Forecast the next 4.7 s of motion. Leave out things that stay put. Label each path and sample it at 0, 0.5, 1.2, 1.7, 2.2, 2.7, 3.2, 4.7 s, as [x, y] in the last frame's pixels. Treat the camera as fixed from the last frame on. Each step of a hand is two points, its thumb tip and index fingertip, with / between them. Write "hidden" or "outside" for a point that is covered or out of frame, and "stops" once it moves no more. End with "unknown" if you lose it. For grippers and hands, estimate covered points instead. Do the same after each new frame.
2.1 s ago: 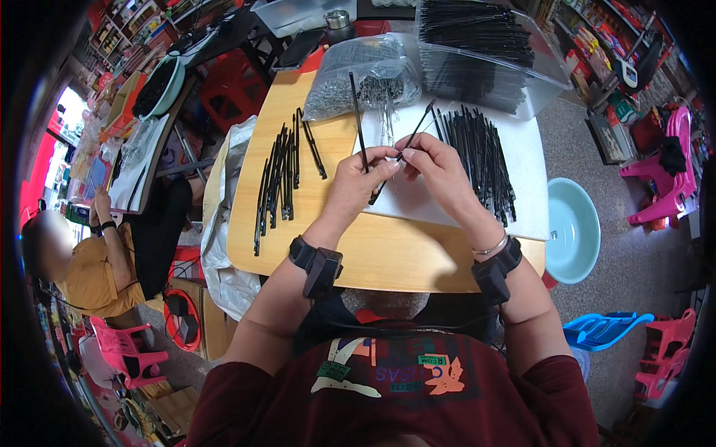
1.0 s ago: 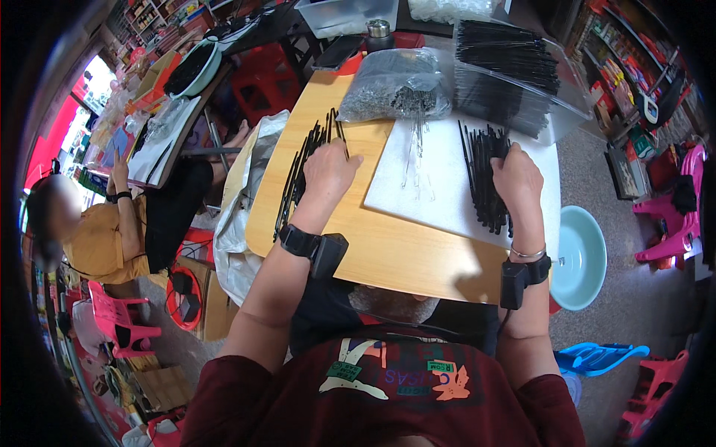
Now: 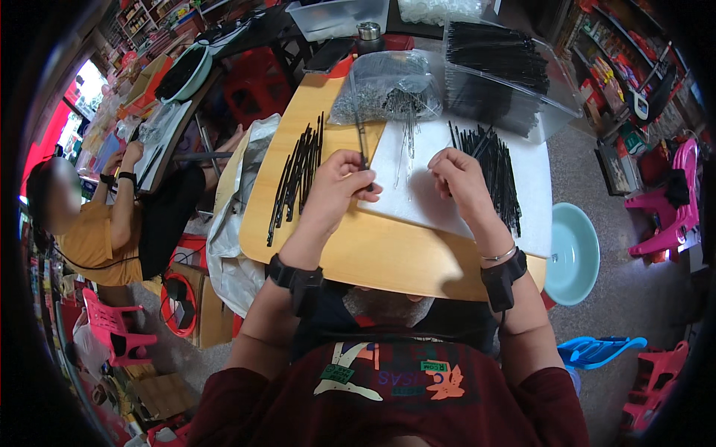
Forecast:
black folding umbrella rib: [362, 145] [415, 142] [416, 149] [408, 152] [395, 154] [394, 157] [394, 161] [498, 164]
thin metal wire: [447, 151] [464, 137] [450, 146] [445, 146] [438, 155] [435, 157] [432, 157] hidden
left hand: [372, 171]/[368, 163] [413, 185]/[413, 165] [414, 188]/[416, 169] [411, 180]/[409, 175] [406, 173]/[403, 170] [410, 174]/[410, 171] [413, 182]/[413, 177] [269, 239]/[264, 232]
right hand: [434, 165]/[435, 173] [442, 155]/[444, 155] [436, 161]/[433, 164] [432, 164]/[429, 164] [421, 168]/[417, 166] [428, 163]/[421, 166] [423, 165]/[424, 162] [419, 171]/[425, 173]

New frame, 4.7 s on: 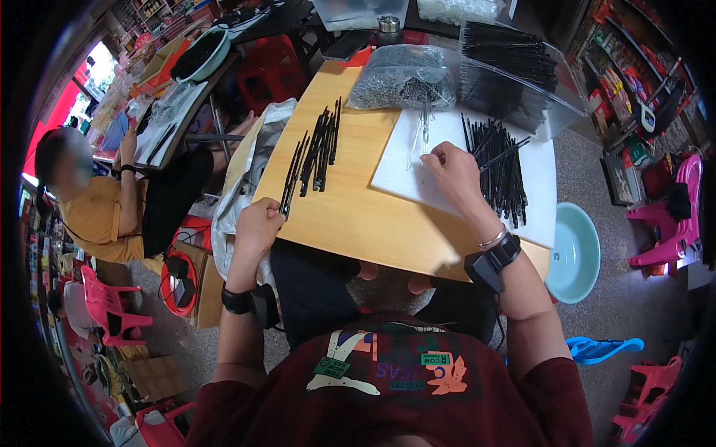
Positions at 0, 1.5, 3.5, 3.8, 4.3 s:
black folding umbrella rib: [290, 182] [418, 145] [391, 161] [393, 160] [401, 165]
thin metal wire: [425, 148] [447, 150] [433, 159] stops
left hand: [279, 216]/[274, 209] [414, 179]/[417, 165] [412, 175]/[414, 170] [410, 175]/[412, 168] [412, 181]/[414, 173]
right hand: [431, 157]/[436, 161] [448, 146]/[448, 145] [424, 168]/[418, 165] [429, 162]/[420, 159] [431, 164]/[428, 171]

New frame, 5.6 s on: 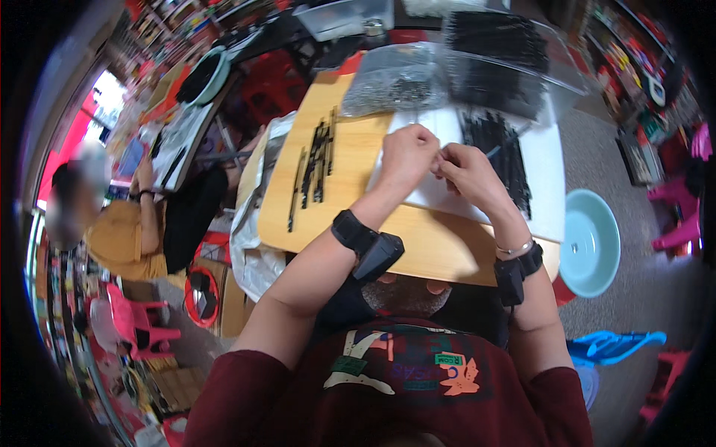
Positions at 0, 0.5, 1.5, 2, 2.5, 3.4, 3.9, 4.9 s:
black folding umbrella rib: [295, 190] [295, 183] [416, 141] [419, 149] [422, 154] [407, 159] [391, 157] [401, 164]
thin metal wire: [436, 154] [442, 132] [448, 146] [443, 152] [446, 154] [436, 159] [430, 154] [438, 155]
left hand: [434, 141]/[431, 143] [297, 217]/[285, 214] [418, 182]/[416, 168] [420, 183]/[420, 168] [420, 186]/[422, 171] [417, 186]/[412, 184] [419, 178]/[418, 173] [424, 182]/[426, 176]
right hand: [436, 164]/[437, 171] [439, 153]/[438, 159] [447, 144]/[443, 145] [441, 151]/[437, 154] [440, 156]/[436, 162] [428, 167]/[422, 166] [427, 165]/[421, 161] [435, 155]/[436, 163]

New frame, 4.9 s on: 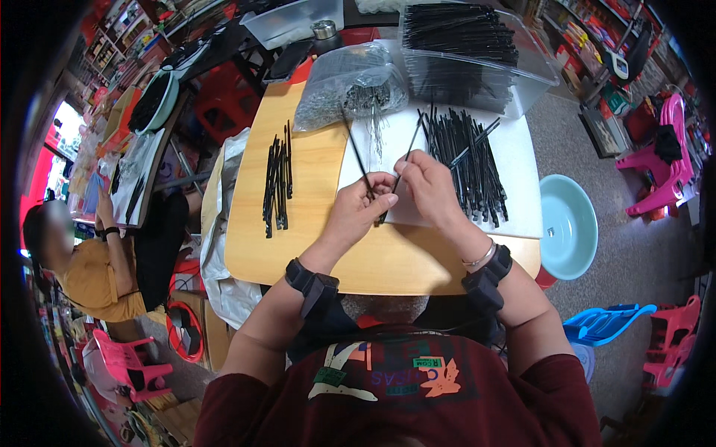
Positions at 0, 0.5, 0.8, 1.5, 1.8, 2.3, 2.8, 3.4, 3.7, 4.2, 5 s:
black folding umbrella rib: [367, 181] [476, 129] hidden hidden hidden hidden hidden hidden hidden hidden hidden
black folding umbrella rib: hidden hidden [271, 198] [263, 190] [246, 192] [325, 150] [373, 135] [381, 159] [385, 159] [388, 164] [374, 163]
thin metal wire: hidden hidden hidden hidden [393, 186] [395, 168] [437, 122] [417, 154] [416, 152] [414, 158] [399, 155]
left hand: [393, 195]/[394, 188] [328, 191]/[322, 181] [267, 209]/[258, 209] [254, 222]/[249, 218] [244, 230]/[243, 226] [326, 196]/[324, 185] [381, 183]/[379, 165] [385, 195]/[383, 170] [388, 198]/[387, 174] [390, 203]/[389, 177] [385, 194]/[379, 187]
right hand: [402, 166]/[403, 173] [471, 144]/[478, 140] [431, 149]/[439, 143] [390, 181]/[397, 191] [412, 216]/[423, 213] [410, 189]/[417, 190] [419, 143]/[419, 142] [412, 157]/[409, 159] [408, 161]/[406, 165] [409, 163]/[406, 170] [397, 165]/[398, 163]

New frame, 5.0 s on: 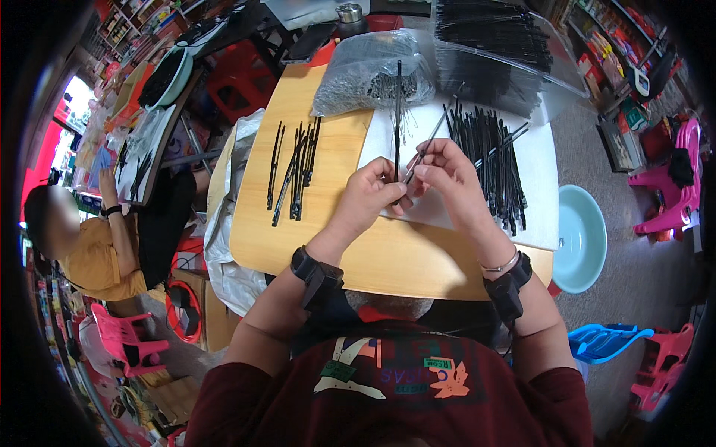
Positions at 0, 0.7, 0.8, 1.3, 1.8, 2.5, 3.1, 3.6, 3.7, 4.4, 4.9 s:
black folding umbrella rib: [397, 156] [381, 161] [387, 162] [375, 171] [397, 174] hidden hidden hidden hidden hidden hidden
black folding umbrella rib: [274, 165] [274, 165] [274, 165] [274, 165] [274, 165] [275, 155] [240, 150] [394, 119] [394, 117] [392, 136] [402, 147]
thin metal wire: hidden hidden hidden hidden hidden hidden [407, 175] [429, 175] [420, 167] [464, 124] [438, 152]
left hand: [405, 189]/[400, 181] [402, 179]/[400, 174] [405, 182]/[403, 177] [406, 182]/[408, 176] [415, 186]/[414, 179] [272, 189]/[265, 187] [252, 192]/[248, 188] [392, 171]/[391, 162] [397, 166]/[396, 157] [397, 182]/[396, 160] [399, 188]/[403, 166]
right hand: [422, 160]/[423, 158] [418, 166]/[412, 161] [421, 165]/[412, 159] [418, 169]/[415, 169] [428, 160]/[425, 160] [474, 143]/[486, 135] [412, 195]/[414, 205] [435, 200]/[433, 203] [427, 205]/[427, 208] [437, 148]/[435, 146] [424, 164]/[419, 166]

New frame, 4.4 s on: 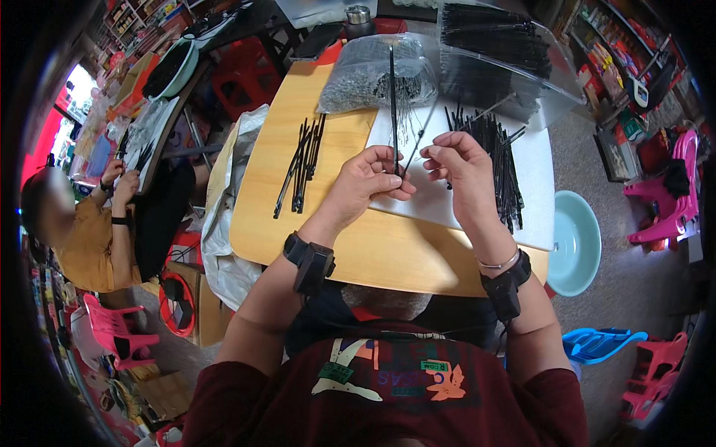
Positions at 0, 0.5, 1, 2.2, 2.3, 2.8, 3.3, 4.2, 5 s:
black folding umbrella rib: [395, 134] [406, 143] [408, 147] [376, 159] [376, 159] [369, 170] [383, 168] hidden hidden
bundle of black umbrella ribs: [492, 165] [492, 165] [492, 165] [492, 165] [492, 165] [492, 165] [492, 165] [468, 167] [509, 147]
thin metal wire: [464, 124] [439, 151] [434, 152] [419, 160] [419, 160] [416, 162] [424, 154] hidden hidden
left hand: [398, 179]/[398, 157] [399, 185]/[404, 164] [403, 188]/[406, 168] [398, 180]/[395, 175] [398, 179]/[395, 174] [397, 182]/[398, 174] [404, 177]/[406, 172] [469, 158]/[467, 155] [495, 182]/[491, 141]
right hand: [438, 146]/[436, 144] [425, 162]/[420, 163] [424, 160]/[420, 164] [418, 167]/[410, 158] [420, 166]/[412, 159] [412, 171]/[412, 173] [419, 166]/[421, 164] [465, 133]/[473, 150] [479, 170]/[502, 126]

